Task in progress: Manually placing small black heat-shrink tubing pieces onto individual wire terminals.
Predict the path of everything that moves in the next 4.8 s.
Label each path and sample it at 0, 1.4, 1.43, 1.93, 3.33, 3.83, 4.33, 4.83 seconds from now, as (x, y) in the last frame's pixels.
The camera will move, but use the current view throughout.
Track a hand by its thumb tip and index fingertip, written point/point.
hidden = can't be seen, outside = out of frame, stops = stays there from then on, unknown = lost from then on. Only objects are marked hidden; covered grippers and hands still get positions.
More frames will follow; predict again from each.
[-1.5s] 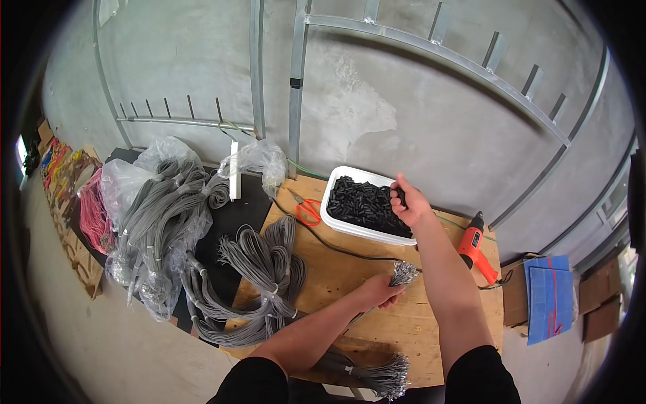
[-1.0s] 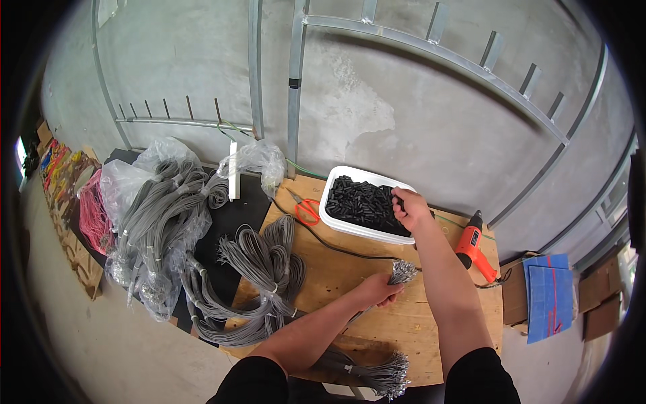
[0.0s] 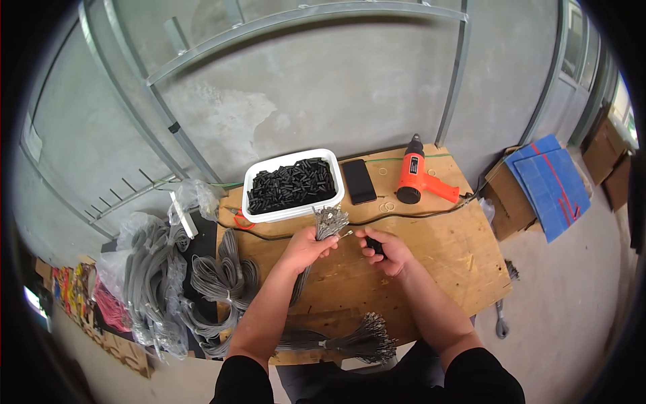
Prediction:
bundle of grey wires with metal terminals: (327, 226) (327, 237) (327, 236) (330, 237) (336, 242) (332, 242) (337, 245) (337, 246)
handful of black heat-shrink tubing pieces: (374, 245) (370, 246) (370, 246) (371, 252) (375, 246) (376, 246) (373, 255) (367, 260)
left hand: (335, 238)/(336, 239) (338, 246)/(336, 248) (338, 246)/(336, 249) (340, 249)/(340, 251) (344, 255)/(343, 259) (343, 254)/(341, 257) (344, 261)/(345, 259) (343, 262)/(344, 260)
right hand: (369, 229)/(361, 236) (371, 233)/(359, 235) (371, 234)/(359, 235) (363, 242)/(358, 237) (362, 247)/(359, 244) (363, 247)/(359, 242) (367, 241)/(361, 247) (361, 247)/(358, 251)

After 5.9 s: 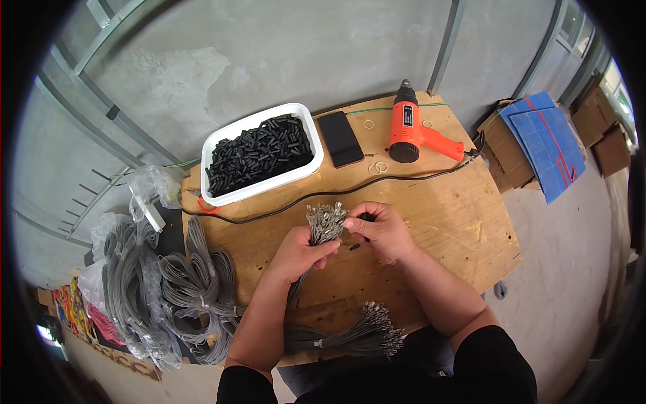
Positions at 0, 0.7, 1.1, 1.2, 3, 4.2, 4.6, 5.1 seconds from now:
bundle of grey wires with metal terminals: (324, 227) (312, 221) (302, 217) (309, 219) hidden (317, 218) stops
left hand: (336, 243)/(336, 247) (324, 235)/(328, 237) (319, 228)/(319, 225) (325, 233)/(324, 231) unknown
right hand: (348, 221)/(349, 221) (351, 218)/(351, 216) (351, 222)/(352, 221) (348, 225)/(349, 225) (350, 224)/(350, 217) (350, 222)/(350, 218) (350, 222)/(349, 221) (360, 210)/(353, 214)

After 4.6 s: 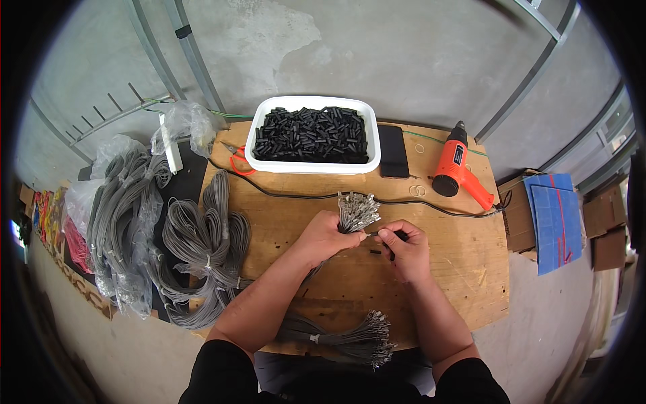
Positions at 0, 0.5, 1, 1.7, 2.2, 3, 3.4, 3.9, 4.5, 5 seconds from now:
right hand: (383, 231)/(382, 230) (397, 223)/(388, 225) (393, 228)/(383, 230) (415, 211)/(404, 213) (383, 228)/(380, 226) (382, 229)/(383, 227) (377, 233)/(375, 232) (411, 215)/(401, 212) (393, 223)/(392, 225) (386, 229)/(385, 225)

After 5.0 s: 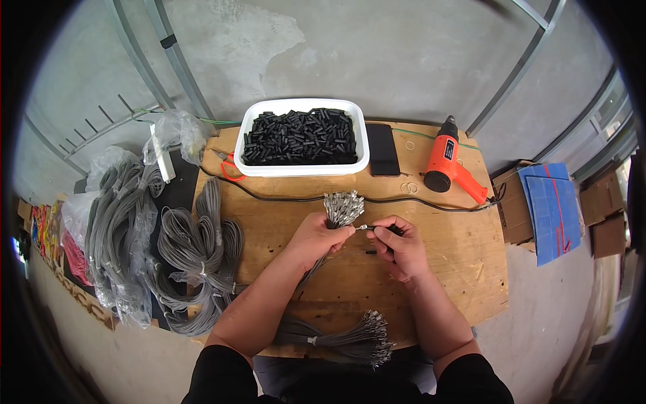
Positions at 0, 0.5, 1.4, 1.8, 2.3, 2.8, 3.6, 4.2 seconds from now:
handful of black heat-shrink tubing pieces: (394, 231) (396, 231) (398, 231) (388, 242) (385, 243) (395, 236) (394, 232) (389, 235)

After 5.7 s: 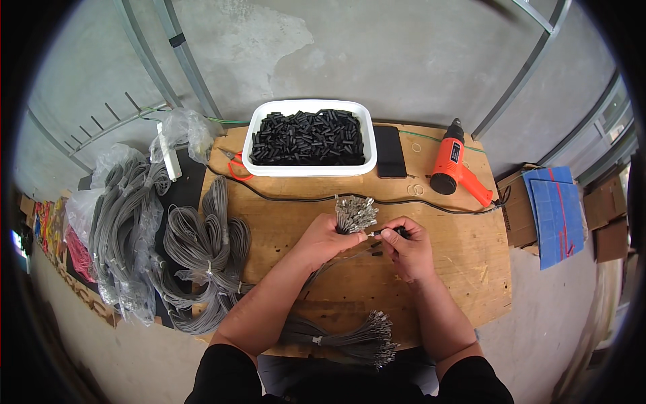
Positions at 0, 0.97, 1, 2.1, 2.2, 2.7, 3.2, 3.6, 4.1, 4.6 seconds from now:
handful of black heat-shrink tubing pieces: (401, 232) (393, 244) (393, 244) (402, 243) (399, 246) (389, 238) (394, 237) (403, 234) (394, 242) (395, 234)
left hand: (364, 235)/(366, 231) (363, 239)/(363, 234) (363, 239)/(364, 234) (359, 248)/(360, 237) (359, 248)/(361, 238) (361, 249)/(360, 241) (361, 245)/(358, 243) (359, 236)/(357, 237) stops
right hand: (386, 230)/(386, 228) (391, 226)/(388, 231) (391, 226)/(387, 231) (397, 222)/(390, 225) (389, 229)/(384, 229) (371, 243)/(368, 238) (375, 237)/(374, 238) (404, 215)/(390, 218) (390, 228)/(381, 223) (381, 233)/(383, 228)

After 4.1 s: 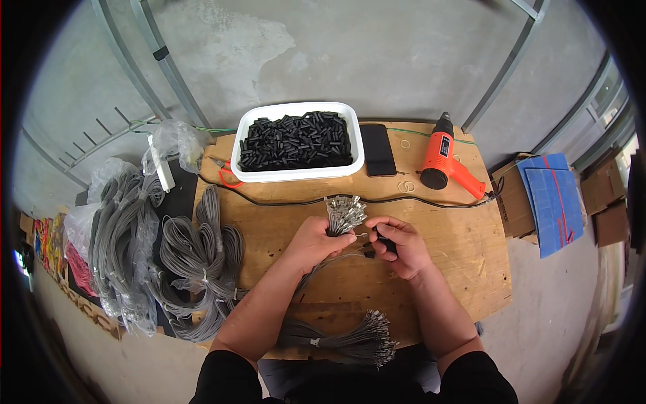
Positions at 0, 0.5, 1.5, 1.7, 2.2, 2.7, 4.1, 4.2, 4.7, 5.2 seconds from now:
handful of black heat-shrink tubing pieces: (387, 240) (387, 233) (393, 233) (393, 233) (385, 242) (383, 244) hidden hidden hidden (419, 234)
right hand: (382, 226)/(373, 222) (373, 232)/(375, 226) (373, 230)/(373, 228) (373, 230)/(374, 228) (383, 224)/(378, 228) (379, 227)/(375, 232) (366, 242)/(368, 238) (367, 245)/(370, 240) (362, 256)/(364, 246) (414, 216)/(412, 216)

